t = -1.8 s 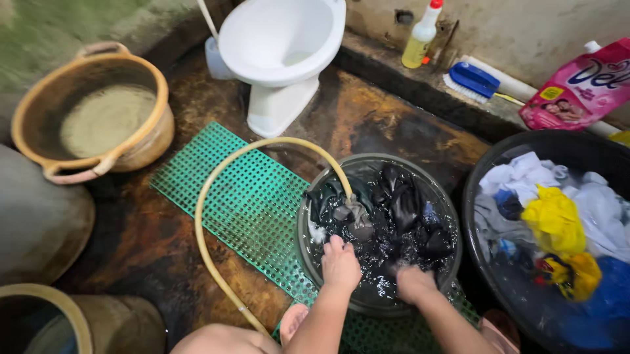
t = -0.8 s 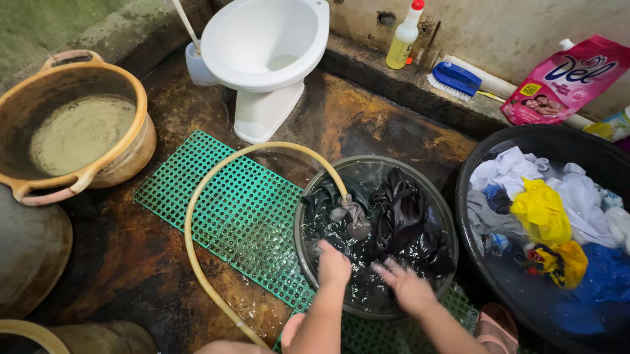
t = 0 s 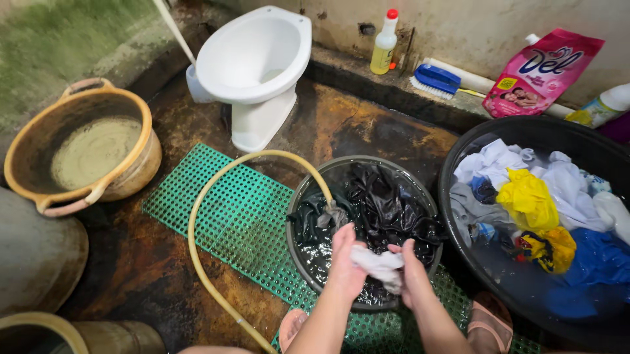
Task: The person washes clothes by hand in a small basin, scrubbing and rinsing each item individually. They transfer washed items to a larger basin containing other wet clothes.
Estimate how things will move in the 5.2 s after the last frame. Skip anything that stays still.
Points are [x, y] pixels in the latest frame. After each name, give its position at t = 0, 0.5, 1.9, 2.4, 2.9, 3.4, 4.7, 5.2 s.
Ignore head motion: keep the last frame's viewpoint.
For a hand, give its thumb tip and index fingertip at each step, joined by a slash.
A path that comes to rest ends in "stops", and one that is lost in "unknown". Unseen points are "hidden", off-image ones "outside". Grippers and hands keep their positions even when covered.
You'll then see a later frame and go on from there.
white sock with blue and yellow stripes: [379, 265] [361, 281] [372, 288] [375, 303] [376, 280] [377, 257] [355, 262] [362, 261]
black garment: [384, 205] [384, 205] [368, 182] stops
left hand: [349, 234]/[351, 228] [353, 270]/[359, 264] [352, 267]/[342, 263] [353, 265]/[346, 266] [358, 259]/[367, 262] [372, 277]/[368, 257] [340, 274]/[333, 265] [313, 251]/[313, 251]
right hand: [412, 243]/[388, 250] [367, 273]/[366, 263] [393, 180]/[381, 168] [374, 273]/[374, 256] [351, 278]/[353, 268] [380, 272]/[371, 251] [378, 262]/[376, 259] [416, 255]/[419, 250]

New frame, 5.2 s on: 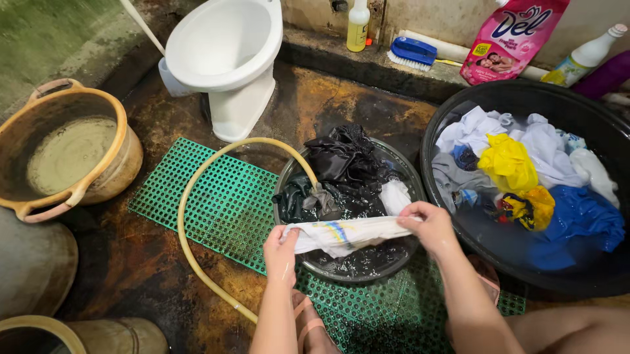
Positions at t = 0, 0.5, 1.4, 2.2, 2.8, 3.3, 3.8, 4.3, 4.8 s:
white sock with blue and yellow stripes: [345, 234] [340, 242] [350, 250] [346, 255] [350, 244] [375, 224] [350, 233] [434, 229] [511, 226]
left hand: [297, 230]/[297, 230] [303, 229]/[322, 235] [356, 242]/[334, 237] [334, 239]/[335, 238] [326, 238]/[324, 233] [372, 240]/[373, 219] [353, 223]/[363, 219] [345, 235]/[354, 232] [397, 234]/[404, 208]
right hand: [397, 223]/[400, 218] [376, 232]/[373, 226] [372, 253]/[366, 241] [366, 250]/[362, 244] [374, 230]/[368, 221] [404, 206]/[390, 205] [359, 241]/[352, 232] [352, 225]/[349, 228] [523, 224]/[512, 223]

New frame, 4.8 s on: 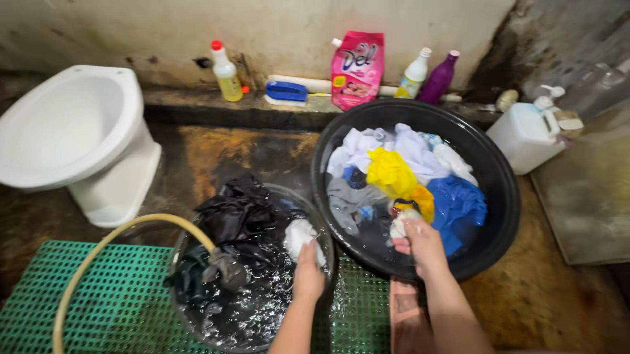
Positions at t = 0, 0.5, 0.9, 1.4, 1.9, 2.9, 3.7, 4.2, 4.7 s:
white sock with blue and yellow stripes: [402, 224] [398, 230] [409, 229] [398, 183] [379, 132] stops
white undershirt: [300, 239] [305, 254] [313, 274] [299, 258] [276, 263] [264, 281] [257, 285] [260, 279] outside
left hand: [313, 265]/[312, 237] [310, 285]/[297, 277] [291, 276]/[294, 278] [305, 288]/[290, 273] [246, 257]/[257, 251] [251, 277]/[259, 273] [269, 302]/[253, 289] [288, 272]/[277, 261] [226, 236]/[229, 228]
right hand: [408, 221]/[401, 221] [358, 235]/[360, 227] [378, 228]/[377, 217] [414, 162]/[413, 152] [305, 223]/[296, 236] [301, 240]/[296, 242] [288, 288]/[274, 274] [276, 233]/[273, 221] [266, 260]/[271, 246]

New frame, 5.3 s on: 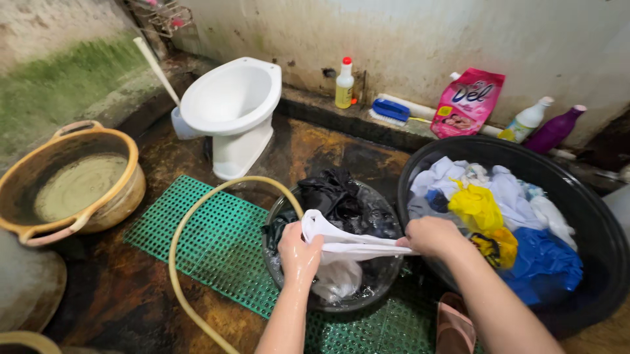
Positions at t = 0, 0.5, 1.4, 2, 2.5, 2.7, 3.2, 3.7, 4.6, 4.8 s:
white undershirt: [341, 252] [347, 238] [350, 289] [348, 242] [344, 273] [352, 275] [346, 288] [352, 254] [358, 245] [377, 224]
left hand: [317, 238]/[309, 229] [307, 236]/[297, 235] [334, 278]/[331, 279] [274, 219]/[270, 211] [314, 272]/[314, 265] [336, 293]/[334, 276] [332, 278]/[326, 286] [334, 222]/[336, 220] [362, 271]/[349, 241] [349, 227]/[348, 222]
right hand: [399, 245]/[418, 241] [412, 202]/[405, 197] [363, 286]/[359, 279] [422, 212]/[429, 180] [368, 253]/[369, 235] [359, 289]/[351, 269] [353, 289]/[347, 279] [383, 204]/[376, 195] [367, 229]/[364, 217] [414, 209]/[417, 191]

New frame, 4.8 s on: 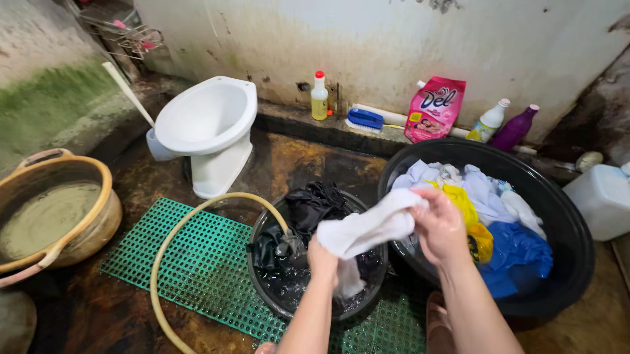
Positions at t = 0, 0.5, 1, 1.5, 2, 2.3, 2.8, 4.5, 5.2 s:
white undershirt: [364, 230] [360, 241] [332, 256] [330, 265] [360, 264] [366, 267] [387, 245] [421, 212] [435, 218]
left hand: [337, 235]/[336, 228] [334, 252]/[335, 246] [324, 236]/[320, 233] [327, 241]/[323, 241] [364, 258]/[362, 255] [368, 267]/[368, 260] [354, 246]/[366, 262] unknown
right hand: [400, 213]/[402, 194] [371, 232]/[373, 219] [352, 281]/[351, 239] [334, 299]/[331, 264] [342, 302]/[342, 288] [338, 312]/[338, 297] [425, 229]/[429, 222] [422, 208]/[433, 196] [443, 203]/[451, 204]

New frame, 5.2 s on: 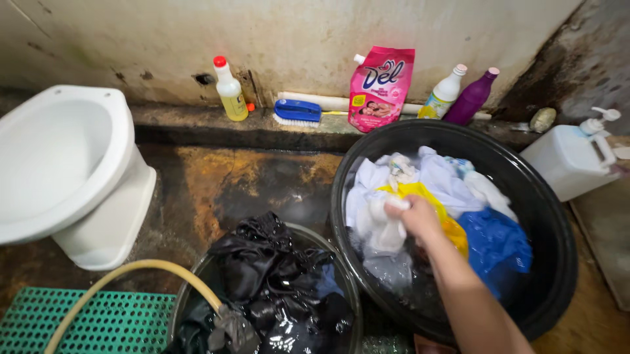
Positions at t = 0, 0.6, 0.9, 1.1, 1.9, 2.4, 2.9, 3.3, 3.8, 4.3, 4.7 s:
white undershirt: [382, 221] [366, 228] stops
black garment: [264, 265] [264, 265] [264, 265] [263, 265] [262, 291] stops
blue sock with yellow stripe: [328, 280] [328, 280] [328, 280] [325, 284] [314, 302] [303, 317] [296, 326] [295, 347] [252, 331] [260, 340] [277, 347]
left hand: outside/[323, 338] outside/[328, 343] outside/[326, 352] outside/[326, 353] outside [250, 327]/[264, 326] [242, 332]/[253, 329] [291, 351]/[286, 337] [225, 345]/[236, 334] outside outside
right hand: [388, 209]/[396, 204] [316, 265]/[310, 253] [308, 306]/[298, 290] [315, 283]/[307, 282] [310, 324]/[306, 323] [296, 290]/[295, 297] [299, 300]/[308, 283] [301, 344]/[292, 324] outside [290, 332]/[283, 314] [280, 334]/[280, 335]

